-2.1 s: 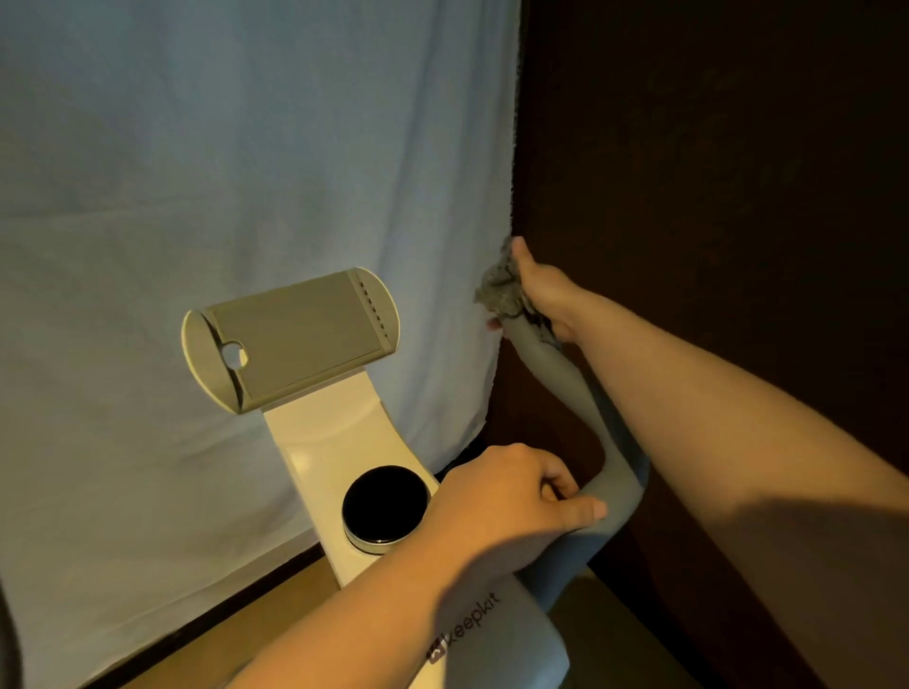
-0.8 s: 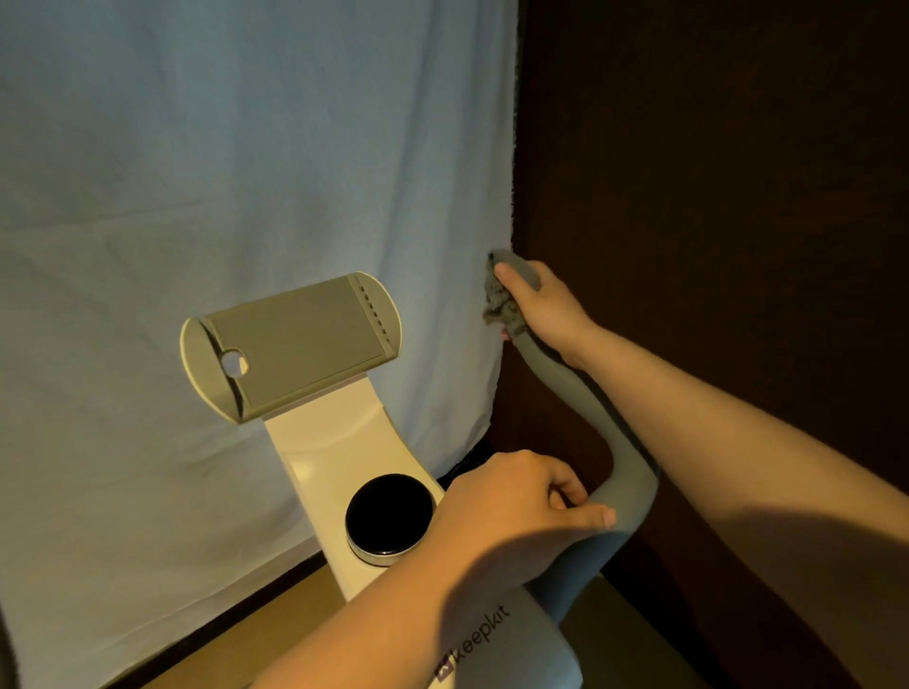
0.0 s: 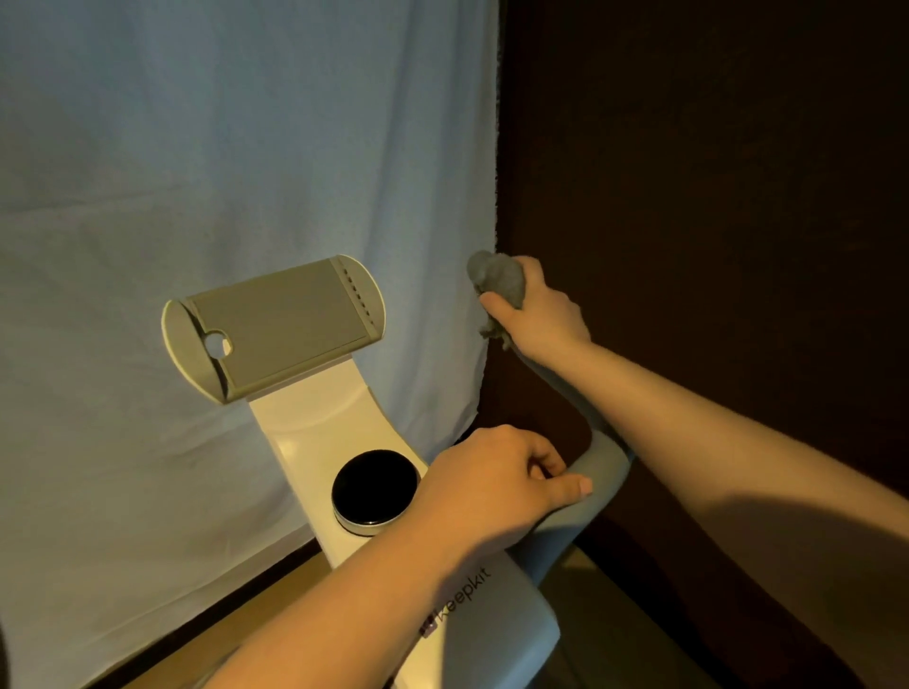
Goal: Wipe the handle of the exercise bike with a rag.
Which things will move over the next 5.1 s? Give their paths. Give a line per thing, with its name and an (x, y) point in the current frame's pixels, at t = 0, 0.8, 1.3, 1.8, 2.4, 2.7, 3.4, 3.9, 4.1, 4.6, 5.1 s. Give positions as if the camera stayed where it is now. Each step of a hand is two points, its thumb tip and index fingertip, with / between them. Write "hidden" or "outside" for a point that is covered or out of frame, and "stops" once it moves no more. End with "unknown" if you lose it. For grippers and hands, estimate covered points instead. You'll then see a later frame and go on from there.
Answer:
gray rag: (498, 288) (505, 297) (505, 299) (482, 264) (508, 312) (519, 316) (562, 357) (549, 391) (557, 397) (560, 396) (593, 442)
left hand: (596, 479)/(570, 474) (598, 477)/(571, 477) (600, 477)/(571, 476) (597, 475)/(569, 472) (598, 477)/(572, 478) (598, 477)/(572, 481) (597, 477)/(570, 476) (598, 482)/(567, 488) (595, 481)/(568, 488) (590, 478)/(568, 485) (501, 528)/(504, 529)
right hand: (486, 289)/(510, 257) (477, 299)/(492, 294) (455, 281)/(480, 268) (441, 288)/(480, 242) (492, 351)/(520, 283) (487, 338)/(520, 295) (584, 387)/(582, 351) (589, 379)/(578, 350) (567, 369)/(573, 318) (577, 363)/(582, 349) (590, 465)/(651, 432)

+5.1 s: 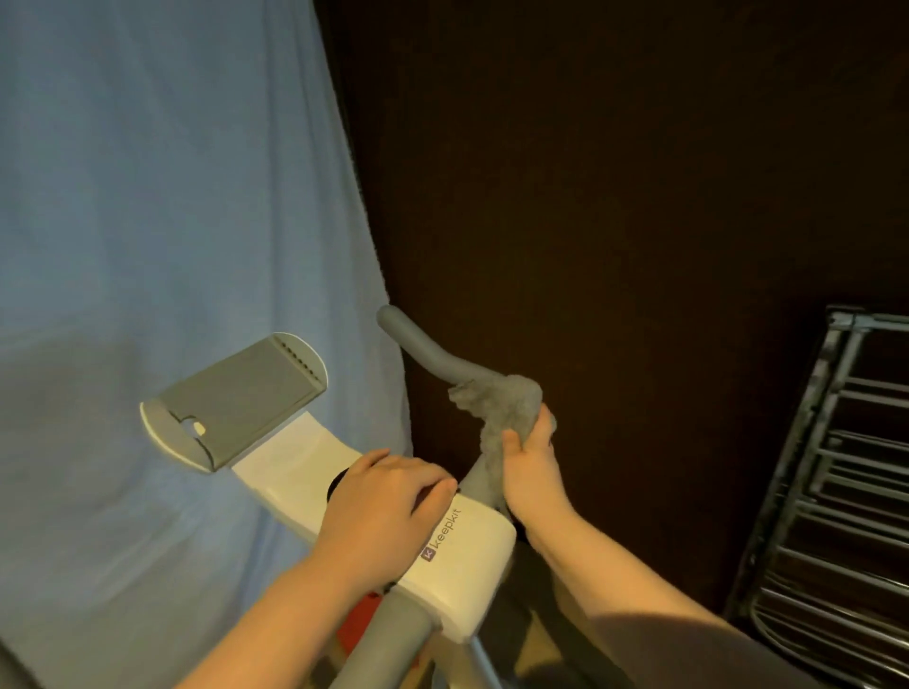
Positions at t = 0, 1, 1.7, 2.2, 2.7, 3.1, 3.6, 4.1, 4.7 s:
gray rag: (504, 413) (502, 485) (508, 468) (516, 464) (526, 448) (530, 386) (529, 427) (502, 430) (499, 396)
left hand: (457, 472)/(462, 486) (454, 473)/(454, 489) (466, 443)/(457, 467) (490, 462)/(464, 455) (453, 409)/(449, 416) (486, 339)/(486, 331) (469, 436)/(473, 427) (448, 442)/(458, 444) (452, 441)/(448, 459)
right hand: (506, 428)/(538, 394) (468, 437)/(458, 439) (480, 398)/(458, 389) (470, 407)/(464, 399) (512, 396)/(502, 362) (521, 296)/(518, 307) (473, 448)/(455, 442) (483, 418)/(469, 418) (497, 410)/(523, 372)

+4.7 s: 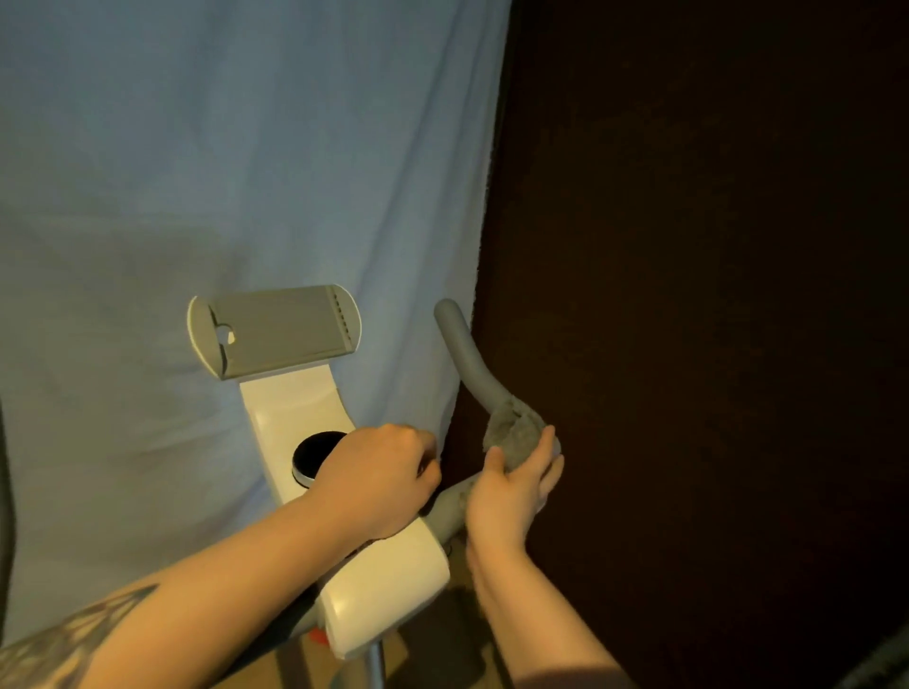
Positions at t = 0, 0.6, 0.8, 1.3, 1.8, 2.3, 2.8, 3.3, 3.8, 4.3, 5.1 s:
gray rag: (513, 432) (487, 492) (504, 471) (507, 449) (510, 439) (489, 479) (494, 480) (501, 458) (493, 458) (506, 436) (507, 479)
left hand: (438, 453)/(429, 469) (451, 456)/(444, 472) (452, 459)/(453, 472) (455, 462)/(455, 476) (445, 465)/(444, 479) (437, 450)/(439, 464) (443, 455)/(446, 473) (471, 493)/(451, 489) (423, 446)/(446, 418) (443, 458)/(446, 465) (496, 482)/(495, 445)
right hand: (504, 445)/(550, 419) (511, 462)/(546, 427) (515, 463)/(549, 440) (514, 438)/(555, 417) (513, 438)/(546, 407) (487, 475)/(526, 450) (475, 494)/(556, 463) (461, 450)/(537, 430) (447, 451)/(539, 434) (508, 423)/(535, 398) (536, 431)/(532, 422)

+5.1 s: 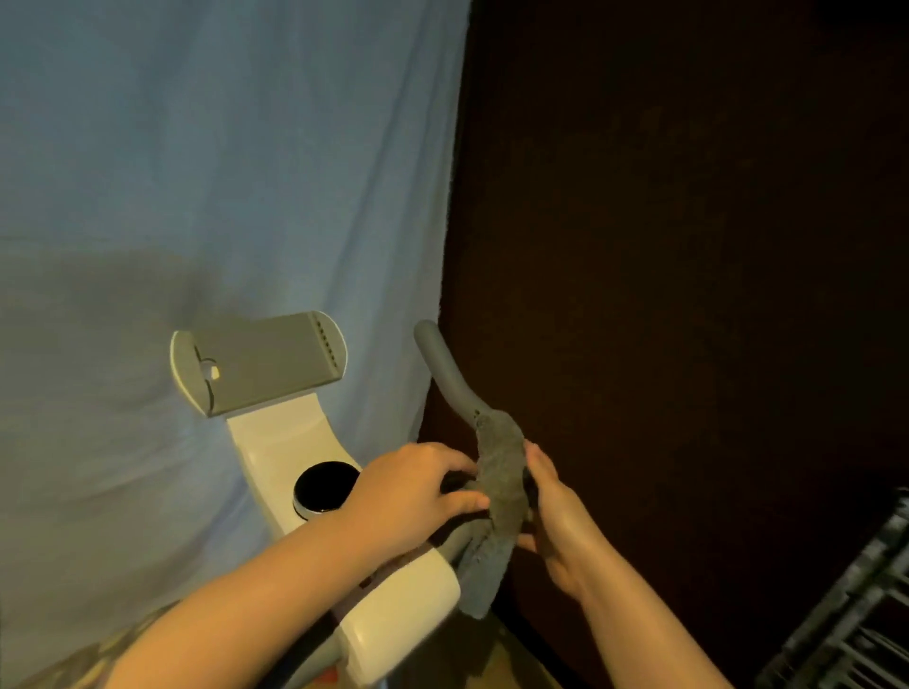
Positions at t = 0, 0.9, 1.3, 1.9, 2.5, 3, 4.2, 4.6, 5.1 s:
gray rag: (498, 493) (486, 465) (489, 455) (472, 461) (488, 470) (488, 467) stops
left hand: (495, 498)/(488, 462) (434, 470)/(431, 479) (432, 469)/(424, 486) (432, 465)/(420, 484) (433, 464)/(426, 479) (432, 470)/(421, 494) (438, 472)/(435, 485) stops
right hand: (524, 445)/(516, 437) (449, 478)/(522, 443) (492, 452)/(528, 426) (454, 401)/(474, 383) (474, 442)/(500, 424) (481, 461)/(535, 459) (499, 451)/(530, 435) (491, 443)/(521, 427) (493, 454)/(521, 431)

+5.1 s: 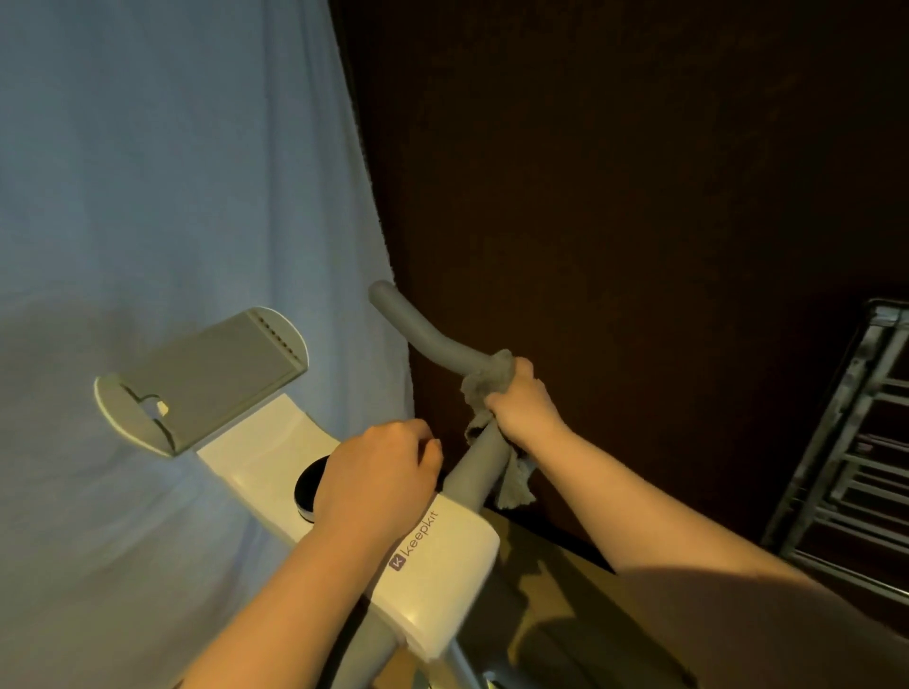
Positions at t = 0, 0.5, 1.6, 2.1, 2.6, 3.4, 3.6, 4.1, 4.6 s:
gray rag: (490, 402) (488, 402) (487, 401) (491, 410) (499, 416) (491, 413) (492, 414) (483, 401) (474, 388)
left hand: (437, 431)/(437, 446) (442, 426)/(440, 441) (437, 429)/(436, 445) (440, 420)/(436, 430) (465, 436)/(462, 444) stops
right hand: (490, 393)/(510, 362) (498, 384)/(515, 359) (488, 388)/(512, 362) (486, 410)/(533, 373) (472, 402)/(480, 341) (473, 401)/(494, 363) (465, 362)/(472, 348) (459, 379)/(443, 331) (452, 340)/(446, 313)

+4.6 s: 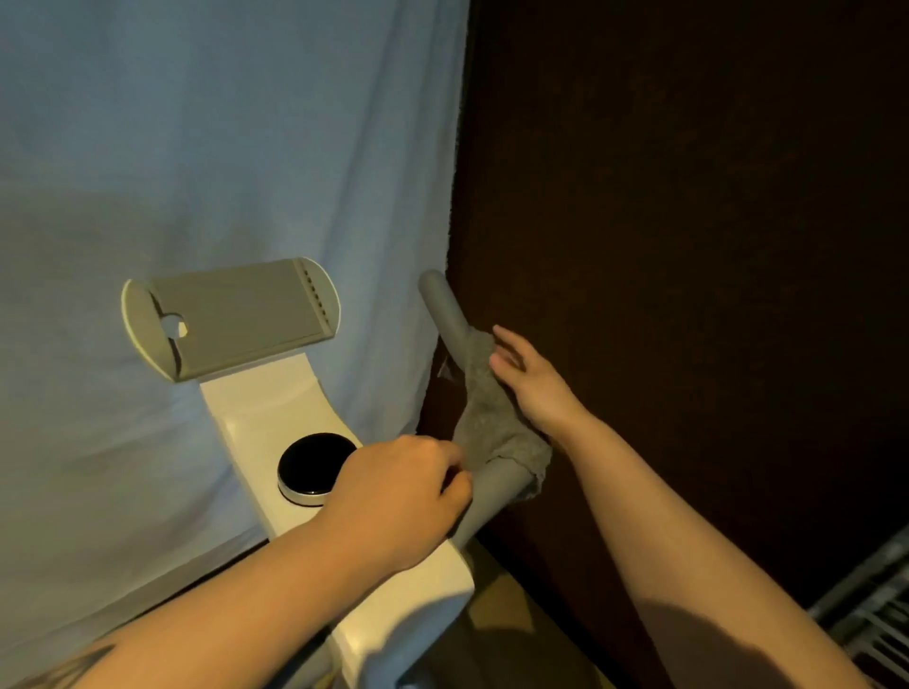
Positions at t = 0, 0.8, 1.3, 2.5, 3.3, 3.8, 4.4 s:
gray rag: (494, 413) (531, 451) (483, 500) outside outside outside outside
left hand: (474, 465)/(464, 479) (472, 454)/(490, 447) (452, 451)/(482, 465) outside outside outside outside
right hand: (488, 357)/(490, 327) (484, 477)/(515, 427) (452, 531)/(437, 483) outside/(138, 676) outside (146, 673)/outside outside

